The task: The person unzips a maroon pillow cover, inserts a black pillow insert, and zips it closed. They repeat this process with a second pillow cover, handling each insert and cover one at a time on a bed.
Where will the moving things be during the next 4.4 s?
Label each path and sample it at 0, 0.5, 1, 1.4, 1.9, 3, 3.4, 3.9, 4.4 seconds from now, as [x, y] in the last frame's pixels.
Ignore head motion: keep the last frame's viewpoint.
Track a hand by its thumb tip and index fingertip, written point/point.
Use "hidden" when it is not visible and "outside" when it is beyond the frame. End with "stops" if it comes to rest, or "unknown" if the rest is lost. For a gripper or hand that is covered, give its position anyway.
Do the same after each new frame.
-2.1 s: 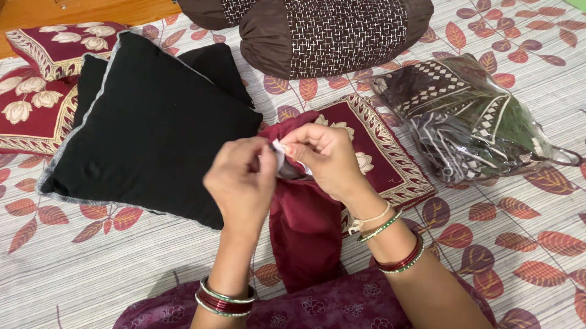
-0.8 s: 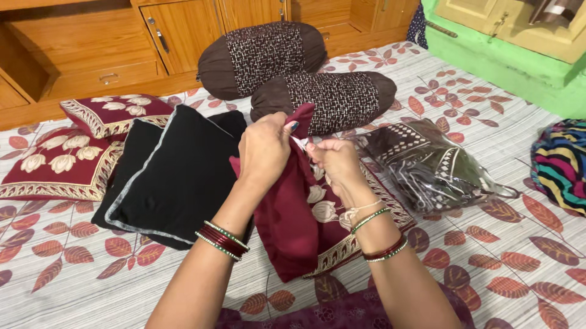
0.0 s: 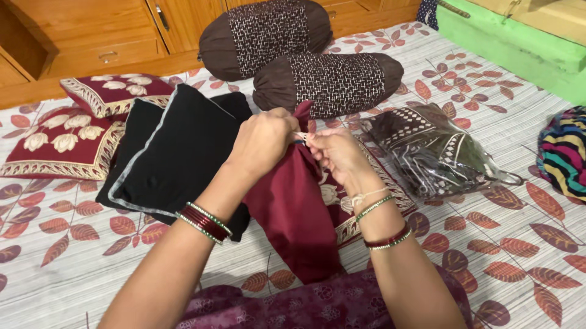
empty maroon floral pillow cover: [291, 201] [295, 203] [294, 196] [300, 195] [321, 198] [337, 211] [332, 182] [300, 154] [297, 172]
left hand: [294, 133]/[290, 133] [292, 135]/[294, 136] [281, 139]/[290, 131] [291, 146]/[296, 139] [317, 158]/[317, 154] [335, 176]/[334, 175] [308, 123]/[298, 122] [272, 106]/[269, 101] [229, 102]/[223, 80]
right hand: [310, 136]/[308, 144] [312, 139]/[310, 145] [305, 164]/[302, 153] [326, 175]/[317, 162] [331, 183]/[331, 184] [345, 167]/[348, 181] [376, 175]/[380, 185] [355, 170]/[353, 167] [328, 167]/[321, 158]

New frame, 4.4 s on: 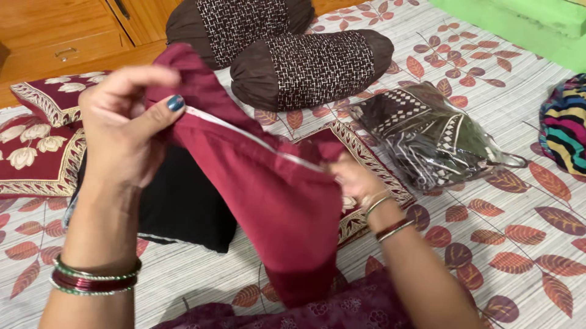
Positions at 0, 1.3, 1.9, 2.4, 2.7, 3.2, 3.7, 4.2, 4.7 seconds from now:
empty maroon floral pillow cover: [275, 183] [323, 185] stops
black pillow insert: [169, 196] [169, 196] [169, 196] [146, 186] [147, 202] [172, 104] [192, 77] stops
stuffed maroon floral pillow: [37, 155] [37, 155] [37, 155] [37, 155] [37, 155] [37, 155] [25, 141] outside outside
left hand: [181, 107]/[169, 80] [280, 202]/[277, 191] [153, 187]/[114, 180] [124, 221]/[107, 214] [105, 229]/[91, 216] [56, 160]/[38, 141] [48, 206]/[43, 218] outside outside
right hand: [315, 167]/[307, 156] [348, 165]/[349, 149] [297, 176]/[306, 167] [237, 212]/[241, 216] [227, 212]/[239, 217] [214, 121]/[218, 124] [131, 240]/[123, 178] [136, 258]/[126, 190] [215, 234]/[220, 207]

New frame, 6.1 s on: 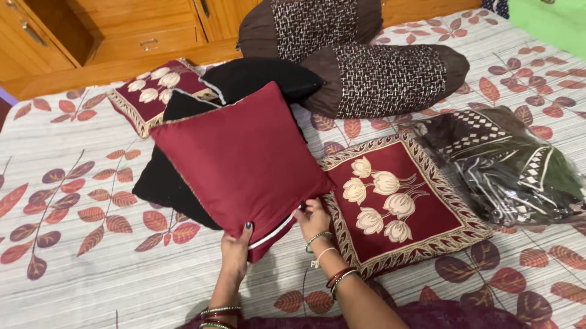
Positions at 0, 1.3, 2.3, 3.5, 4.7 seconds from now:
stuffed maroon floral pillow: [243, 164] [249, 214] [247, 215] [246, 215] [247, 208]
left hand: [250, 224]/[248, 227] [296, 265]/[297, 255] [294, 259]/[291, 254] [297, 268]/[295, 259] [289, 265]/[294, 256]
right hand: [295, 212]/[307, 204] [305, 262]/[308, 257] [307, 264]/[308, 261] [311, 260]/[312, 260] [310, 259]/[312, 259]

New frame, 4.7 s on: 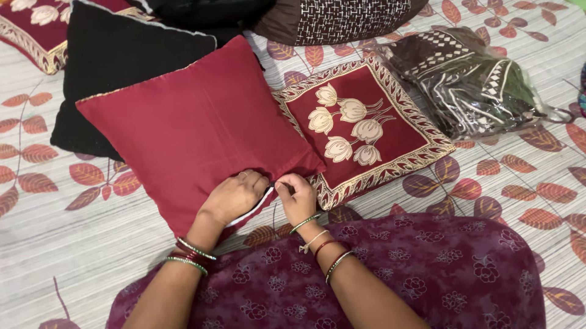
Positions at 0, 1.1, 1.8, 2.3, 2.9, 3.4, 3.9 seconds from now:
stuffed maroon floral pillow: [201, 133] [199, 136] [202, 134] [202, 140] [214, 138] [250, 141] [246, 161]
left hand: [256, 191]/[260, 182] [260, 184]/[256, 181] [266, 191]/[261, 190] [251, 199]/[251, 198] [222, 225]/[222, 220] [175, 66]/[185, 50] outside
right hand: [277, 183]/[279, 183] [275, 191]/[275, 189] [294, 176]/[295, 176] [288, 193]/[285, 179] [301, 191]/[302, 176] [267, 158]/[261, 108] [306, 109]/[299, 92]

